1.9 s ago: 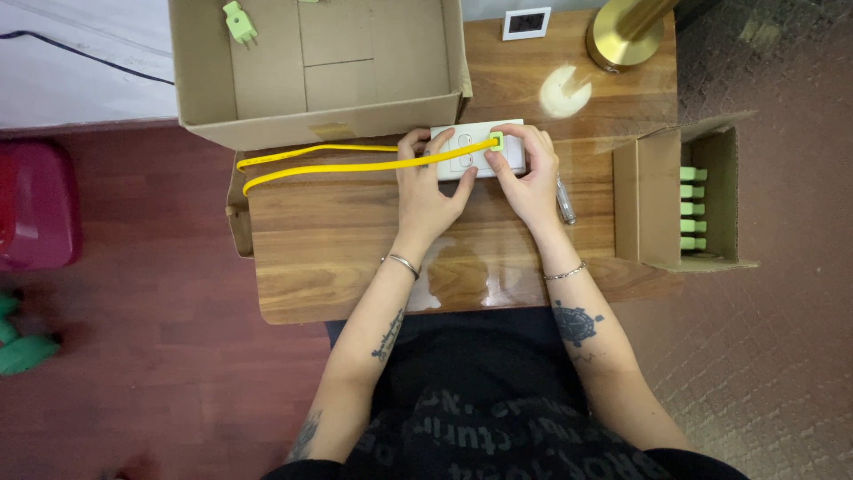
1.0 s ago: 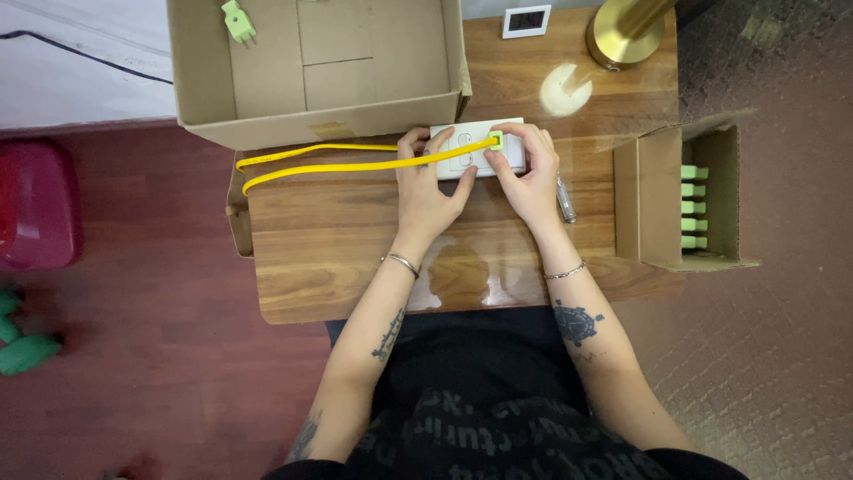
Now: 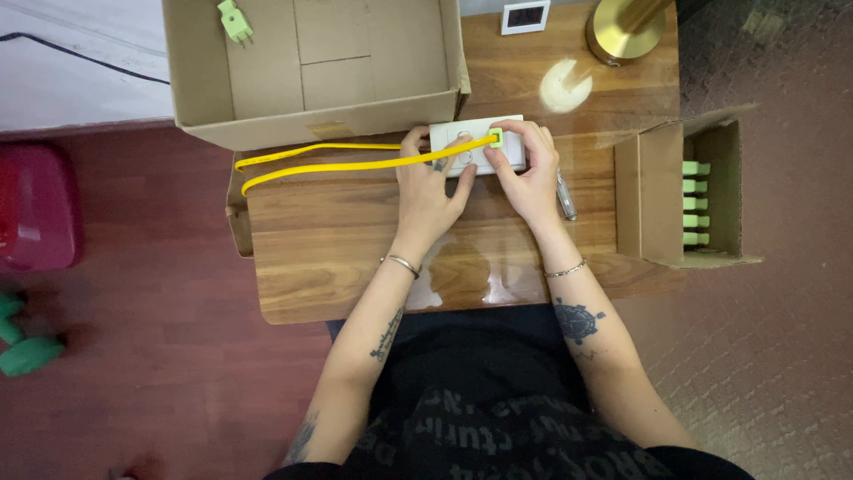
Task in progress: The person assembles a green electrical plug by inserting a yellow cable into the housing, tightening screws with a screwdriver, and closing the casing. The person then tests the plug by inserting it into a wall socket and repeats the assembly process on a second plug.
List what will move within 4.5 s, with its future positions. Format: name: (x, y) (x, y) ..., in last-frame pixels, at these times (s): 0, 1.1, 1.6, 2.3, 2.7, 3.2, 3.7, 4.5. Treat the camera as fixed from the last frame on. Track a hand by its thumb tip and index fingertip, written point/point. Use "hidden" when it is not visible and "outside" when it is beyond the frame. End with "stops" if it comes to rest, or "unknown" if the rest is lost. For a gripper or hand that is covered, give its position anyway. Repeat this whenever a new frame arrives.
green plug body: (496, 137) (495, 137) (495, 138) (496, 137) (497, 139) (490, 170) (488, 220) (484, 215)
yellow cable: (333, 167) (333, 166) (336, 166) (338, 166) (338, 168) (330, 182) (326, 196) (324, 197)
left hand: (473, 171)/(466, 137) (482, 183)/(469, 157) (477, 173)/(447, 131) (478, 173)/(444, 128) (478, 173)/(444, 127) (486, 208)/(473, 212) (480, 235)/(479, 214) (484, 227)/(473, 213)
right hand: (486, 151)/(496, 128) (485, 150)/(496, 128) (486, 151)/(496, 129) (490, 153)/(490, 128) (492, 154)/(492, 130) (486, 184)/(494, 154) (487, 230)/(483, 206) (557, 186)/(576, 190)

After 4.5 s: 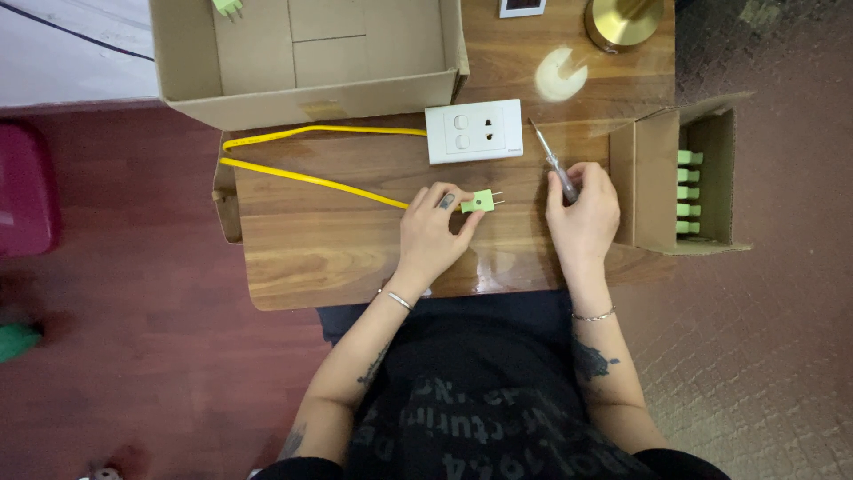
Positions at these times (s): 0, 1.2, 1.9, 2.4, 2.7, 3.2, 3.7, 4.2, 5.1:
clear-handled screwdriver: (553, 161) (505, 180) (489, 192) (497, 188) (495, 193) (497, 190) (497, 199) (502, 200) (493, 190)
right hand: (553, 174)/(571, 178) (494, 187)/(519, 184) (511, 211)/(474, 173) (506, 199)/(492, 186) (483, 212)/(493, 186) (501, 196)/(480, 185) (491, 210)/(490, 199) (481, 213)/(499, 191) (493, 199)/(489, 186)

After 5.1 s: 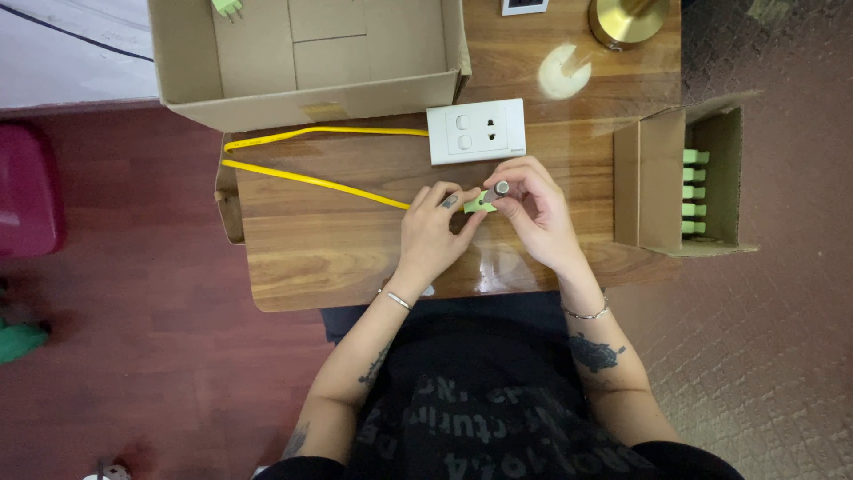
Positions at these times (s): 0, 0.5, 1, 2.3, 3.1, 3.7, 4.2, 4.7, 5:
clear-handled screwdriver: (494, 192) (563, 174) (558, 151) stops
green plug cover: hidden hidden hidden (479, 218) (490, 193) (491, 193) (497, 185) stops
left hand: (481, 215)/(477, 194) (481, 215)/(477, 192) (479, 216)/(476, 192) (474, 237)/(471, 207) (452, 227)/(454, 218) stops
right hand: (495, 200)/(491, 187) (560, 180)/(575, 169) (558, 177)/(564, 169) (484, 232)/(486, 207) (495, 209)/(500, 180) (500, 199)/(496, 188) (505, 193)/(503, 179) (505, 202)/(506, 191) (499, 214)/(501, 208)

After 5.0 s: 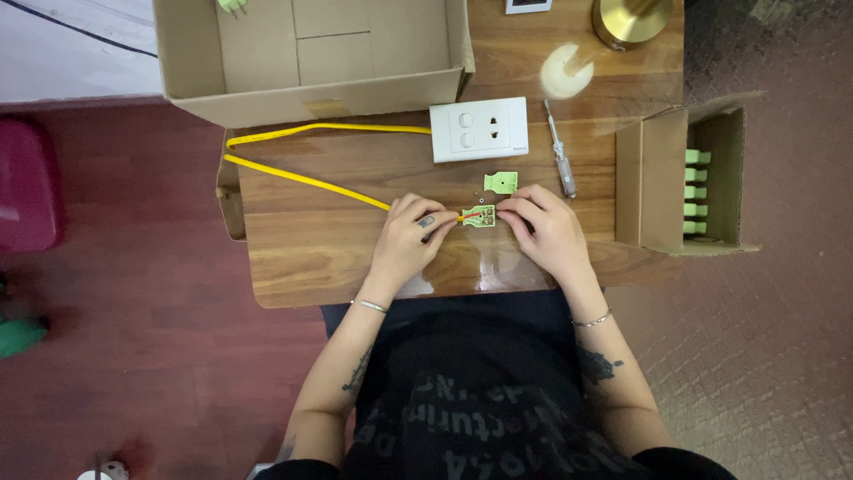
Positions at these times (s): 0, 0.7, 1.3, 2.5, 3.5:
left hand: (453, 225)/(454, 217) (453, 224)/(454, 217) (453, 224)/(454, 217) (444, 228)/(455, 217) (457, 190)/(469, 177)
right hand: (500, 213)/(502, 207) (513, 200)/(516, 197) (502, 226)/(506, 219) (497, 226)/(500, 205) (492, 228)/(495, 203)

